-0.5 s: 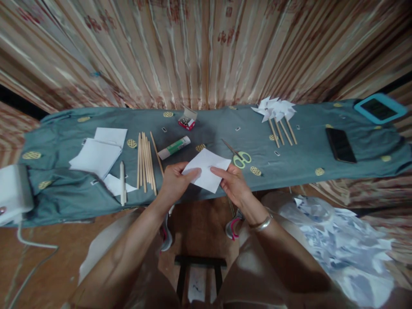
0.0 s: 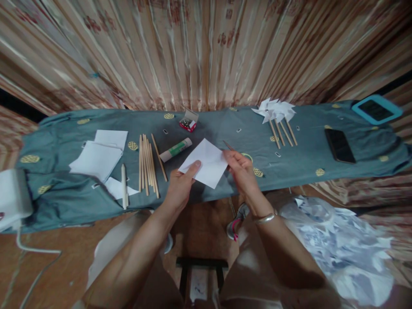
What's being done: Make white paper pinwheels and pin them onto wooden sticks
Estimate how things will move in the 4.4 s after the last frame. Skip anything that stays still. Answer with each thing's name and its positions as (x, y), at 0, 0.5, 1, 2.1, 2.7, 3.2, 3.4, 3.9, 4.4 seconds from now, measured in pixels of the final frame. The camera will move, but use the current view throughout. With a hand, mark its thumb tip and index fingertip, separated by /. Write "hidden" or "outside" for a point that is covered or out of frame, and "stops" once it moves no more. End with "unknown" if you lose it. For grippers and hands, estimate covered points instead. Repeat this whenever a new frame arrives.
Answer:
creased white paper square: (206, 163) (195, 155) (182, 141) (198, 144) stops
green-handled scissors: (237, 155) (236, 156) (216, 165) (219, 181) stops
left hand: (203, 161)/(201, 162) (192, 153)/(189, 151) (177, 141)/(176, 141) (193, 144)/(192, 145) stops
right hand: (225, 153)/(222, 155) (238, 161)/(237, 156) (218, 172)/(216, 166) (217, 194)/(209, 183) (213, 196)/(208, 183) stops

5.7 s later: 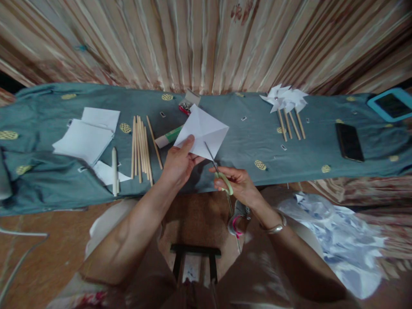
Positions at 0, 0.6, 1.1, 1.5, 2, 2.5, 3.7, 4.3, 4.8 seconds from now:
creased white paper square: (203, 135) (204, 136) (204, 136) (204, 136) (196, 132) (214, 155) (214, 149) (186, 131) (192, 134)
green-handled scissors: (218, 170) (218, 169) (218, 170) (218, 170) (221, 174) (256, 150) (240, 149) (218, 176) (217, 174)
left hand: (195, 136)/(197, 136) (197, 136)/(198, 137) (197, 136)/(198, 137) (197, 137)/(198, 137) (191, 132)/(189, 133) (207, 151)/(207, 153) (213, 149)/(213, 148) (184, 133)/(192, 129) (189, 136)/(195, 132)
right hand: (212, 183)/(208, 173) (212, 183)/(208, 175) (212, 184)/(210, 175) (213, 182)/(209, 174) (219, 188)/(212, 180) (242, 161)/(243, 151) (223, 156)/(228, 148) (213, 187)/(208, 179) (213, 185)/(208, 182)

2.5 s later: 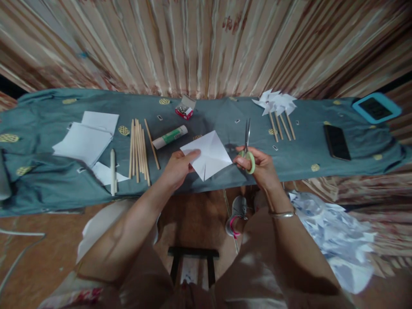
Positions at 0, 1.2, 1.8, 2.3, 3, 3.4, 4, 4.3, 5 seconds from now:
creased white paper square: (208, 155) (208, 150) (182, 133) (188, 136) (189, 137) (189, 138) (189, 138) (192, 140) (193, 141)
green-handled scissors: (247, 150) (232, 149) (212, 174) (211, 173) stops
left hand: (202, 151)/(202, 153) (207, 149)/(208, 149) (179, 134)/(188, 131) (184, 137)/(191, 134) (185, 138)/(190, 134) (184, 138)/(189, 134) (190, 143)/(191, 133) (193, 146)/(195, 136) (193, 146)/(194, 135)
right hand: (234, 160)/(236, 151) (216, 155)/(222, 148) (207, 184)/(203, 178) (207, 183)/(202, 181) (206, 183)/(202, 180) (203, 186)/(202, 180) (203, 185)/(202, 180) (204, 182)/(202, 179) (202, 186)/(202, 179)

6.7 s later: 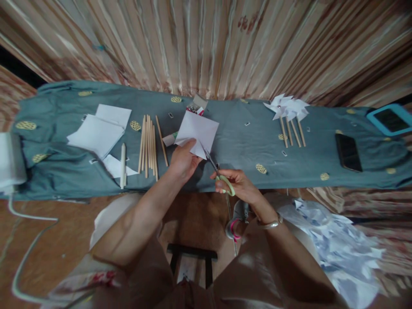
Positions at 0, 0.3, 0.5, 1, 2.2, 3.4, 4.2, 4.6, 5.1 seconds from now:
creased white paper square: (198, 136) (200, 136) (218, 153) (230, 160) (215, 138) (206, 134) stops
green-handled scissors: (218, 173) (236, 164) (254, 152) (257, 146) (246, 146) (223, 171) stops
left hand: (196, 141)/(198, 132) (204, 141)/(202, 137) (219, 155)/(215, 152) (225, 165)/(223, 167) (210, 138)/(211, 136) (200, 135)/(204, 134) (200, 132)/(202, 132) (202, 135)/(204, 134) (202, 137)/(205, 135)
right hand: (214, 186)/(212, 181) (231, 169)/(228, 168) (247, 154)/(242, 152) (239, 153)/(245, 148) (241, 143)/(234, 148) (218, 181)/(213, 178) (216, 182)/(213, 177) stops

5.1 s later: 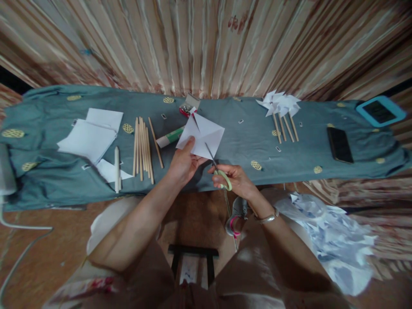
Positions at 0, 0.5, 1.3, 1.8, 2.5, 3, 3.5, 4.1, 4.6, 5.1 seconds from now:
creased white paper square: (201, 136) (201, 137) (201, 138) (201, 138) (193, 132) (208, 146) (214, 159) (214, 142) (198, 136) (197, 136)
green-handled scissors: (217, 168) (216, 167) (216, 169) (216, 169) (227, 175) (249, 154) (242, 153) (238, 148) (227, 158) (219, 173)
left hand: (195, 137)/(199, 135) (197, 136)/(199, 135) (196, 138)/(198, 137) (194, 138)/(198, 137) (186, 133)/(189, 130) (203, 144)/(204, 141) (209, 149)/(211, 151) (221, 146)/(218, 145) (190, 133)/(195, 129) (187, 132)/(194, 127)
right hand: (210, 181)/(209, 176) (210, 181)/(209, 176) (209, 180)/(209, 176) (208, 180)/(209, 177) (223, 185)/(220, 183) (240, 157)/(237, 158) (228, 164)/(231, 157) (223, 151)/(228, 149) (220, 159)/(218, 163) (214, 181)/(211, 186)

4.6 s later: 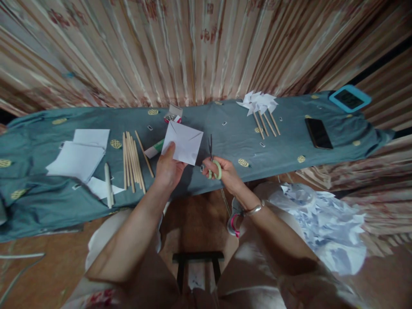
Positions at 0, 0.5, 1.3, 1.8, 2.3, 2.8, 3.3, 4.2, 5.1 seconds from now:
green-handled scissors: (212, 160) (205, 176) (204, 177) (203, 176) stops
right hand: (204, 163)/(205, 166) (200, 184)/(200, 189) (199, 182)/(198, 187) (196, 185)/(198, 189) (196, 186)/(197, 189) (195, 187)/(198, 188) (195, 187)/(199, 185) stops

